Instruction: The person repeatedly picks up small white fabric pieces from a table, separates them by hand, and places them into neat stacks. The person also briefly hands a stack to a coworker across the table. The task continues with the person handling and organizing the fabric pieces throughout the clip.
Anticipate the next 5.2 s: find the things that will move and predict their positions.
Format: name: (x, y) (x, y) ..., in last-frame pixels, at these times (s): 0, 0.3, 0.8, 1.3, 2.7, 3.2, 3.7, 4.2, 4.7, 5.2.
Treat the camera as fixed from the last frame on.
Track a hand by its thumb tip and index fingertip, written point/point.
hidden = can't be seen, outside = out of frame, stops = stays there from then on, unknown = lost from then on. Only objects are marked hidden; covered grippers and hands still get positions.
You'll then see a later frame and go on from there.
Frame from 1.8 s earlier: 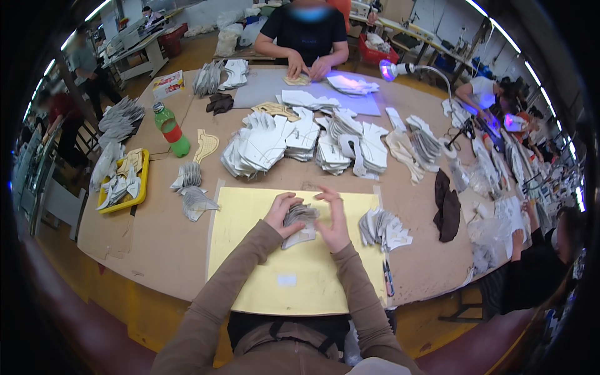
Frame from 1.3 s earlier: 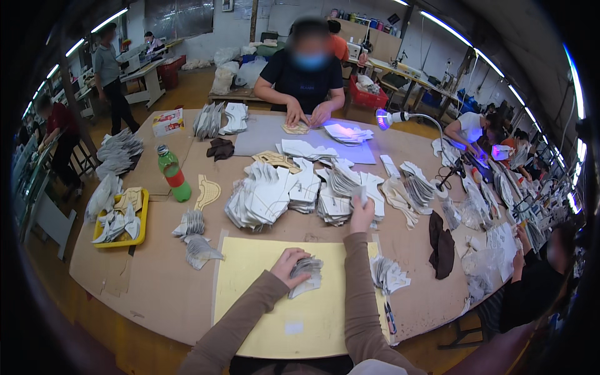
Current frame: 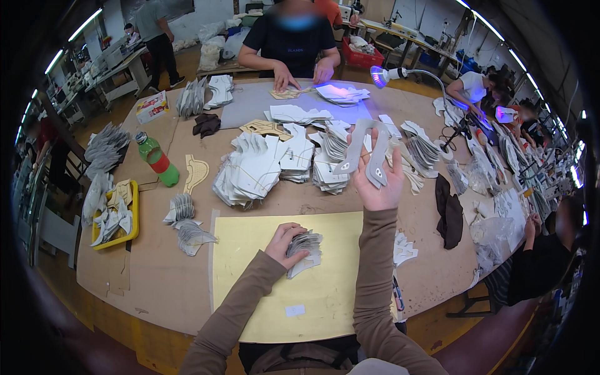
bunch of curved grey fabric strips: (366, 151) (367, 151) (366, 151) (368, 156) (367, 198) (383, 192) (451, 208) (479, 202) (473, 205) (468, 221)
right hand: (399, 148)/(373, 131) (389, 153)/(371, 129) (356, 160)/(374, 133) (393, 145)/(375, 132) (368, 199)/(376, 200) (384, 181)/(385, 182) (459, 198)/(461, 196) (488, 201)/(488, 197) (480, 199)/(479, 193) (481, 192)/(478, 203)

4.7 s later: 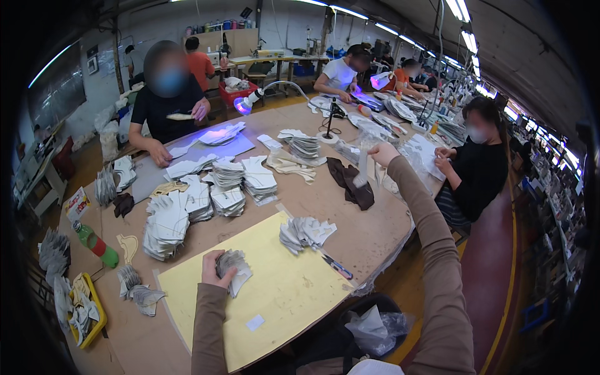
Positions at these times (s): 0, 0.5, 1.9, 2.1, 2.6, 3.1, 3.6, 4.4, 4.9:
bunch of curved grey fabric strips: (367, 163) (370, 178) (360, 195) (350, 177) (307, 150) (290, 116) stops
right hand: (372, 155)/(369, 152) (367, 149)/(373, 160) (363, 157)/(364, 174) (356, 151)/(352, 165) (301, 129)/(293, 139) (257, 220)/(246, 202) (238, 281)/(228, 247) (237, 284)/(225, 252) (236, 284)/(226, 245)

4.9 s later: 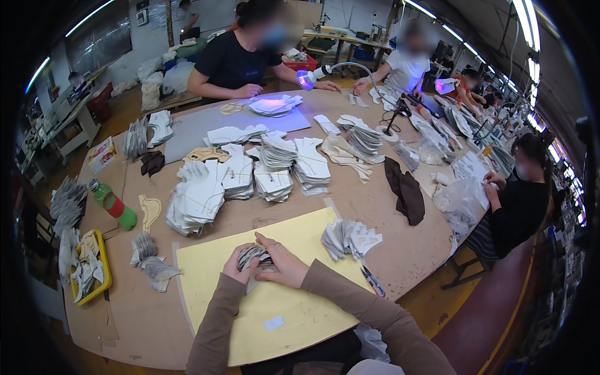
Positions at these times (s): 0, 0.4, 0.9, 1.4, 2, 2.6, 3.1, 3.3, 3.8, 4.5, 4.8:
thick stack of small grey-white fabric pieces: (254, 260) (258, 261) (256, 262) (255, 264) (254, 262) (252, 261) (254, 257) (252, 258) (251, 261) (264, 264) (274, 270)
left hand: (258, 261)/(252, 247) (241, 246)/(247, 241) (230, 244)/(244, 243) (262, 284)/(247, 245) (263, 277)/(243, 241) (267, 274)/(243, 247) (265, 272)/(243, 243) (263, 274)/(238, 235) (237, 249)/(239, 237) (259, 272)/(246, 242) (272, 279)/(261, 247)
right hand: (261, 277)/(259, 233) (264, 274)/(261, 238) (261, 274)/(258, 243) (259, 276)/(253, 245) (254, 277)/(252, 237) (253, 266)/(257, 232) (265, 269)/(260, 234) (264, 274)/(255, 240) (263, 269)/(257, 246) (273, 272)/(267, 253) (271, 279)/(272, 239)

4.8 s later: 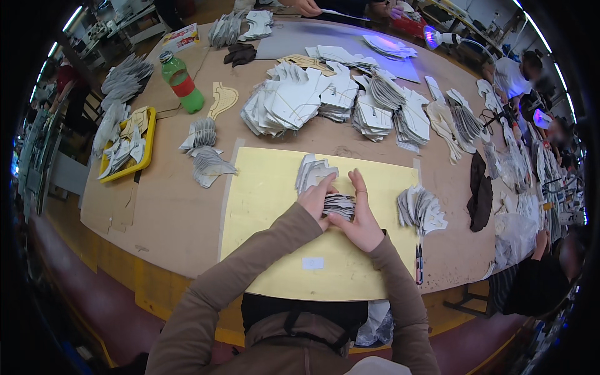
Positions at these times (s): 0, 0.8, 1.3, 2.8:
thick stack of small grey-white fabric pieces: (338, 206) (332, 204) (329, 205) (324, 206)
left hand: (331, 215)/(336, 177) (342, 212)/(335, 179) (341, 209)/(326, 179) (291, 169)/(275, 151)
right hand: (332, 215)/(353, 174) (321, 218)/(352, 184) (314, 221)/(347, 184) (333, 217)/(334, 195)

